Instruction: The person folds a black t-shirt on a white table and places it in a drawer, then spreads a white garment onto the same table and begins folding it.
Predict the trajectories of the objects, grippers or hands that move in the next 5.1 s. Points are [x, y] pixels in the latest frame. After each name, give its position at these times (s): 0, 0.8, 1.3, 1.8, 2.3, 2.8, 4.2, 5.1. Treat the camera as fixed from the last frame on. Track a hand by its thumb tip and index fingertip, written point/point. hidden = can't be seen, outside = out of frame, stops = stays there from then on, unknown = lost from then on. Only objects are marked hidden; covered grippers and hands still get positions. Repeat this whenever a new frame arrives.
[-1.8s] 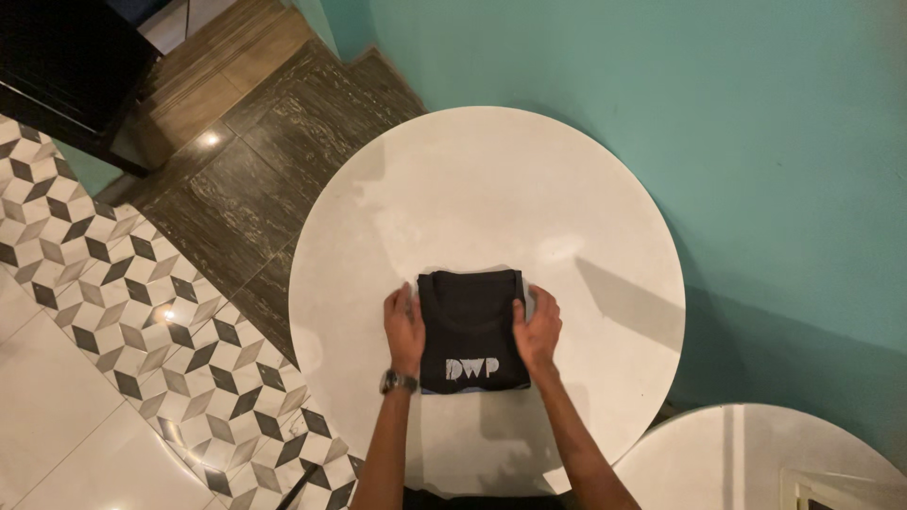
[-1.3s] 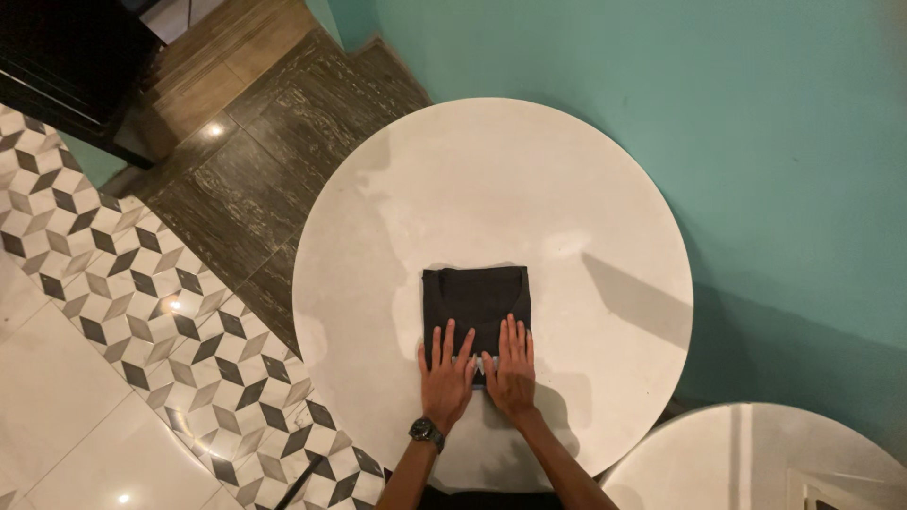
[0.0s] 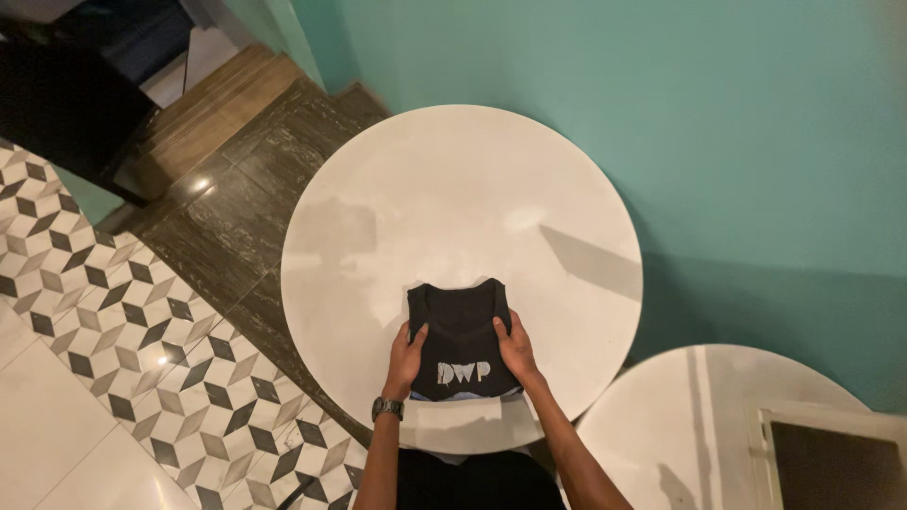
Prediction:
black t-shirt with DWP print: [461, 341] [623, 384] outside outside outside hidden hidden hidden
left hand: [424, 328]/[422, 320] [588, 342]/[590, 325] outside outside outside unknown
right hand: [497, 320]/[504, 310] [678, 383]/[682, 357] outside outside outside unknown

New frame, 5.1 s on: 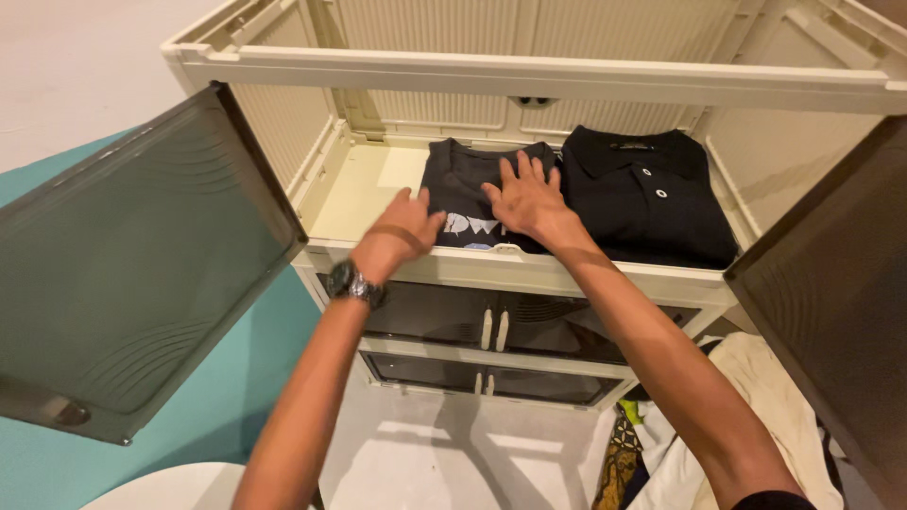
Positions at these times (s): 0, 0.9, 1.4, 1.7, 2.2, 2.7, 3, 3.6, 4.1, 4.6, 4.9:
cream t-shirt: [779, 418] [779, 418] [779, 418] [779, 418] [779, 418] [779, 418] [779, 418] [779, 418] outside outside outside
left hand: [442, 217]/[422, 207] [465, 223]/[466, 209] [460, 227]/[472, 214] [467, 226]/[475, 217] [465, 247]/[459, 254] [473, 325]/[481, 293] [528, 394]/[538, 379] [663, 481]/[666, 465] outside [726, 497]/[736, 483] [644, 464]/[644, 443]
right hand: [483, 185]/[506, 158] [480, 200]/[512, 175] [484, 205]/[502, 186] [484, 219]/[501, 196] [498, 246]/[528, 264] [519, 274]/[525, 267] [556, 390]/[558, 356] outside/[768, 499] outside outside outside

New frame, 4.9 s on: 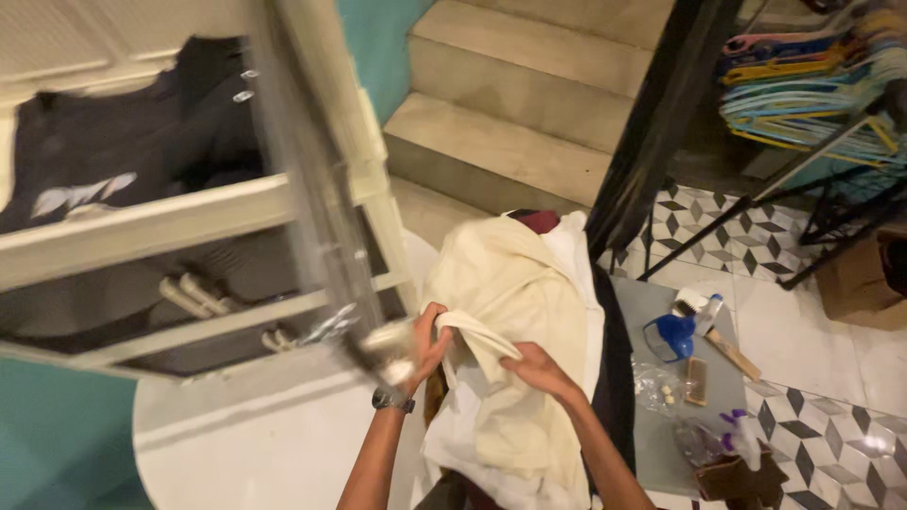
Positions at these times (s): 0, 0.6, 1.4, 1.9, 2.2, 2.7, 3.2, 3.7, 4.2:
cream t-shirt: [513, 340] outside outside hidden hidden hidden outside outside hidden
left hand: [445, 333]/[442, 317] [249, 476]/[243, 464] outside unknown
right hand: [503, 362]/[497, 356] [410, 457]/[405, 438] outside outside outside outside outside outside outside

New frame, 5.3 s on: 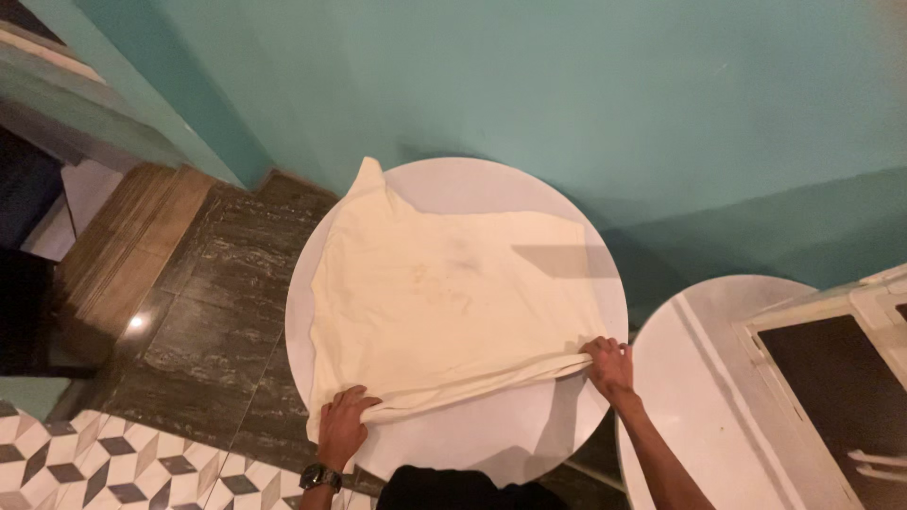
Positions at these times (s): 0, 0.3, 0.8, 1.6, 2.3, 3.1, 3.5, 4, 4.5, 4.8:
cream t-shirt: [451, 305] [457, 325] [461, 342] [458, 333] [459, 326] [448, 309] stops
left hand: [354, 426]/[375, 401] [362, 458]/[385, 428] [371, 478]/[384, 460] [384, 324]/[382, 297] [377, 290]/[366, 266] [375, 296]/[364, 271] [382, 368]/[375, 338] [333, 393]/[311, 375] [322, 396]/[313, 403] [321, 416]/[315, 433]
right hand: [595, 360]/[584, 354] [599, 404]/[591, 388] [622, 433]/[611, 429] [583, 269]/[607, 260] [567, 265]/[576, 245] [572, 280]/[605, 272] [576, 305]/[588, 306] [592, 356]/[597, 363] [605, 386]/[609, 378] [606, 393]/[613, 382]

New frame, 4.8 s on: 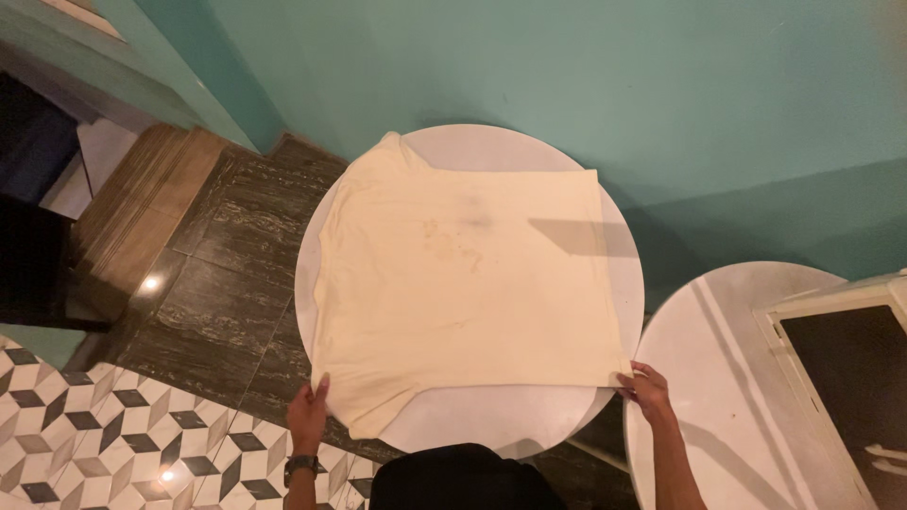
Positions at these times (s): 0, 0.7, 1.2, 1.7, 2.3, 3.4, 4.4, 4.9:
cream t-shirt: [465, 279] [463, 285] [459, 287] [463, 288] [462, 288] [462, 293] [465, 261] [467, 265]
left hand: [331, 376]/[325, 392] [381, 433]/[373, 421] [403, 431]/[393, 414] [424, 445]/[422, 427] [347, 383]/[335, 356] [340, 422]/[342, 428] [319, 297]/[324, 295] [334, 265]/[342, 267]
right hand: [613, 368]/[621, 357] [606, 389]/[615, 363] [598, 401]/[589, 373] [600, 393]/[590, 377] [608, 401]/[600, 386] [606, 406]/[602, 400] [631, 304]/[626, 299] [612, 270]/[608, 270]

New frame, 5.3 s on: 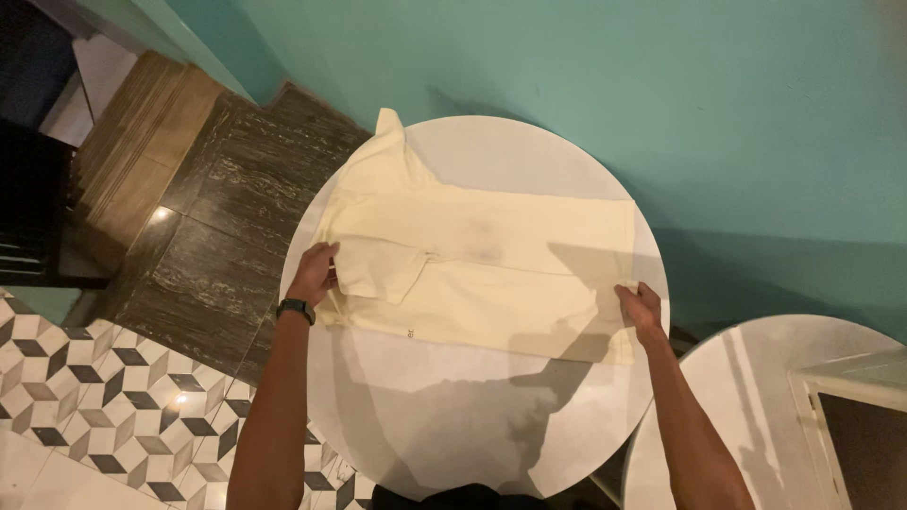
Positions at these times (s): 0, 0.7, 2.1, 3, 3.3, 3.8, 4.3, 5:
left hand: [334, 242]/[340, 247] [314, 305]/[294, 311] [299, 313]/[287, 313] [304, 330]/[300, 336] [350, 345]/[344, 324] [350, 353]/[340, 328] [392, 376]/[395, 349] [456, 377]/[462, 353]
right hand: [618, 285]/[620, 287] [611, 327]/[645, 305] [633, 338]/[655, 320] [620, 348]/[642, 331] [621, 349]/[641, 336] [625, 354]/[646, 344] [621, 356]/[640, 341] [498, 375]/[497, 345]

